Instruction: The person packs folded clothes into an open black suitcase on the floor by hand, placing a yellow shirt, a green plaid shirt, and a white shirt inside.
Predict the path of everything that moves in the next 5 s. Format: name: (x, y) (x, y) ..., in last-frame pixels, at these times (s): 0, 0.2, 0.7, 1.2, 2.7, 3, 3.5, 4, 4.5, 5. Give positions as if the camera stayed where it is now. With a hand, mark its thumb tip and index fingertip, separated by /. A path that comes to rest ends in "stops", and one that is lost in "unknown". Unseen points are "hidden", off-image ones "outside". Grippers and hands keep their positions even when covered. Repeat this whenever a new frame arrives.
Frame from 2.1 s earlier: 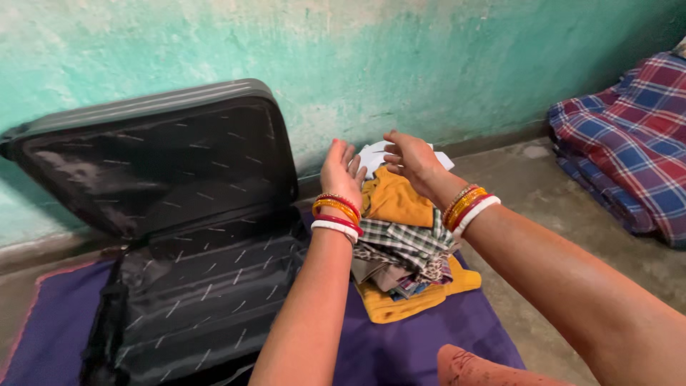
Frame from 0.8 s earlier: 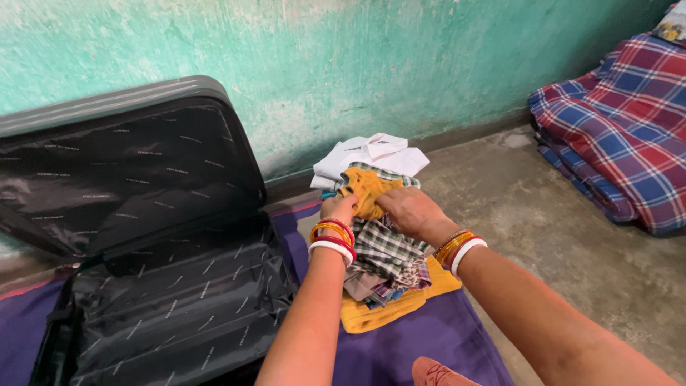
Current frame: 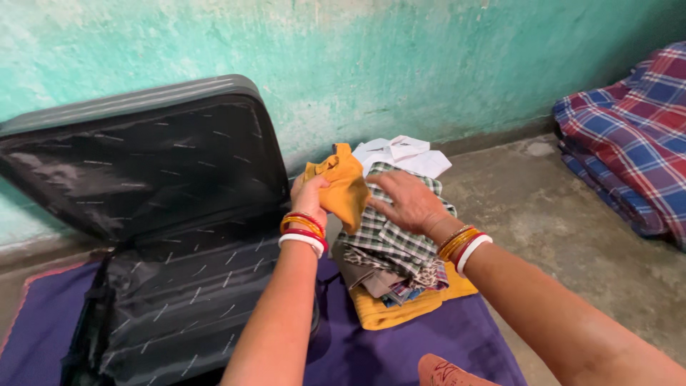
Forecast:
mustard yellow shirt: (341, 186) (336, 186) (293, 210) (239, 214) (170, 242) (207, 255) (212, 258) (205, 260) (201, 259) (209, 264)
left hand: (324, 181)/(319, 166) (309, 176)/(312, 159) (265, 191)/(238, 188) (230, 197)/(239, 204) (166, 239)/(165, 215) (202, 234)/(209, 218) (198, 221)/(209, 232) (148, 240)/(144, 245) (174, 228)/(178, 229) (178, 213)/(205, 222)
right hand: (372, 204)/(371, 180) (360, 198)/(362, 177) (301, 204)/(292, 188) (246, 220)/(240, 193) (229, 222)/(237, 225) (199, 216)/(194, 238) (214, 236)/(204, 240) (244, 220)/(234, 216) (215, 227)/(205, 224) (191, 234)/(196, 240)

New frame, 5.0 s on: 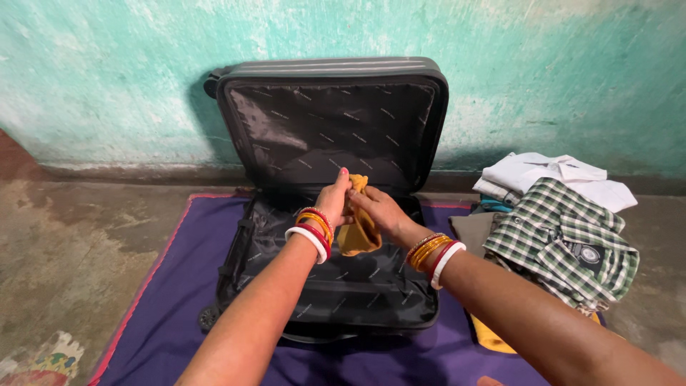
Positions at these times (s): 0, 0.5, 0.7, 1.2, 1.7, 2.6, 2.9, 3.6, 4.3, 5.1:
mustard yellow shirt: (359, 223) (364, 230) (359, 238) (363, 218) (349, 219) (358, 222) (354, 227) (365, 232) (361, 225) (344, 212)
left hand: (343, 170)/(355, 185) (354, 198)/(339, 168) (356, 205)/(354, 188) (353, 200)/(351, 182) (349, 196)/(341, 175) (362, 185)/(350, 180) (348, 193)/(349, 176) (339, 209)/(345, 201) (339, 229)/(342, 217) (310, 222)/(308, 208)
right hand: (353, 192)/(349, 199) (364, 196)/(353, 196) (361, 197)/(348, 196) (375, 181)/(369, 172) (359, 187)/(363, 177) (363, 185)/(366, 174) (359, 185)/(362, 163) (350, 193)/(350, 187) (354, 177)/(350, 180) (379, 177)/(372, 175)

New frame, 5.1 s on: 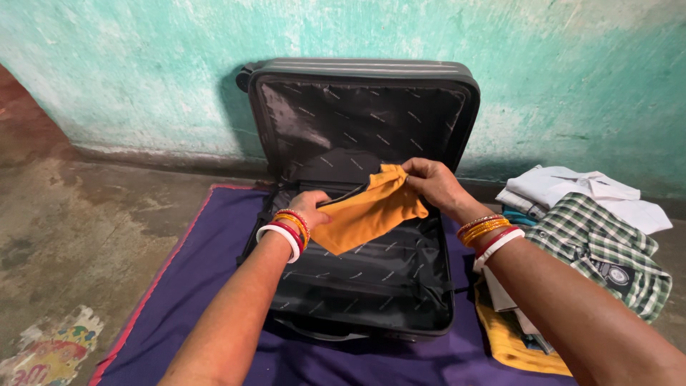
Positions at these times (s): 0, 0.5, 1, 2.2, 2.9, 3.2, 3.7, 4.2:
mustard yellow shirt: (367, 211) (346, 205) (362, 201) (359, 211) (361, 223) (352, 206) (351, 172) (359, 190)
left hand: (332, 219)/(330, 205) (306, 197)/(296, 189) (336, 213)/(322, 199) (337, 194)/(340, 186) (331, 185)/(334, 180) (302, 194)/(312, 207) (285, 182)/(330, 183) (310, 210)/(314, 208)
right hand: (404, 179)/(398, 177) (387, 182)/(379, 183) (400, 160)/(399, 170) (391, 192)/(384, 174) (366, 197)/(353, 191) (360, 176)/(345, 169) (382, 144)/(369, 131) (384, 162)/(372, 151)

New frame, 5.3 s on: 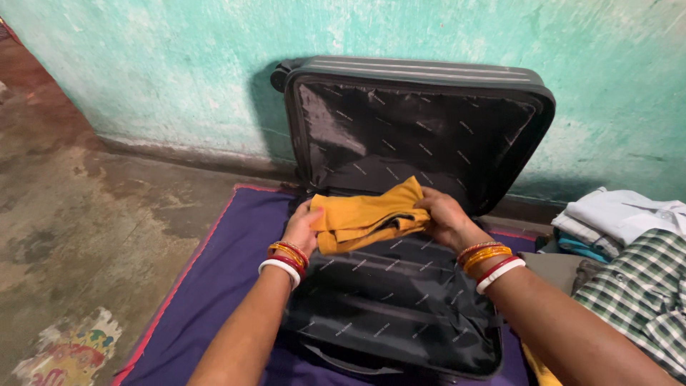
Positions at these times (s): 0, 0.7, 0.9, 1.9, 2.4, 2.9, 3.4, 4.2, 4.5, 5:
mustard yellow shirt: (368, 217) (343, 253) (339, 251) (339, 236) (332, 233) (336, 237) (338, 239) (339, 235) (339, 237) (343, 242)
left hand: (319, 207)/(322, 199) (305, 255)/(309, 235) (299, 254)/(302, 233) (312, 244)/(314, 217) (315, 261)/(310, 239) (323, 247)/(323, 236) (332, 242)/(320, 227) (332, 249)/(326, 224) (326, 257)/(322, 234) (343, 263)/(332, 259)
right hand: (413, 204)/(400, 190) (382, 244)/(375, 232) (377, 246)/(370, 233) (370, 253)/(368, 231) (356, 263)/(349, 245) (368, 245)/(367, 236) (358, 234)/(363, 242) (350, 251)/(360, 232) (349, 260)/(354, 240) (360, 250)/(357, 243)

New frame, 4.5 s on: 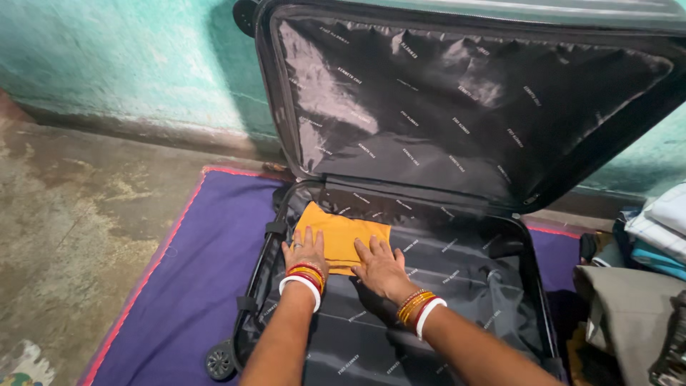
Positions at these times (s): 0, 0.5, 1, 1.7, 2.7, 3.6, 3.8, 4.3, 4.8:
left hand: (324, 260)/(318, 230) (345, 272)/(331, 264) (375, 247)/(368, 234) (555, 257)/(529, 234) outside outside outside outside/(653, 261) (670, 282)/(622, 247)
right hand: (353, 268)/(358, 240) (368, 255)/(363, 244) (408, 250)/(396, 236) (559, 241)/(539, 227) outside outside outside outside outside

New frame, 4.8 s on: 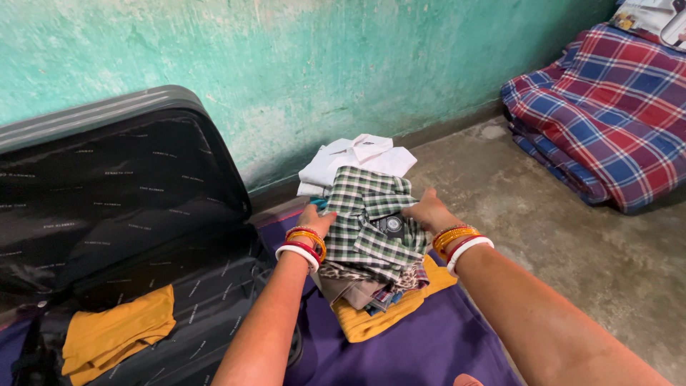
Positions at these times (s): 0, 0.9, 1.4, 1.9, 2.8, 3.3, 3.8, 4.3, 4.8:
green plaid shirt: (372, 217) (374, 207) (350, 179) (333, 165) (312, 173) (243, 192) (217, 207) (131, 213) (111, 222)
left hand: (335, 213)/(314, 206) (346, 202)/(333, 190) (315, 179)/(307, 166) (285, 168)/(287, 151) (296, 174)/(272, 159) (245, 162)/(258, 162) (209, 185)/(218, 178) (169, 191)/(162, 190) (128, 178)/(128, 183)
right hand: (404, 212)/(430, 193) (403, 198)/(399, 193) (398, 193)/(394, 175) (390, 157)/(382, 156) (331, 163)/(330, 148) (267, 168)/(265, 151) (253, 172)/(241, 169) (184, 192)/(172, 186) (156, 182)/(145, 178)

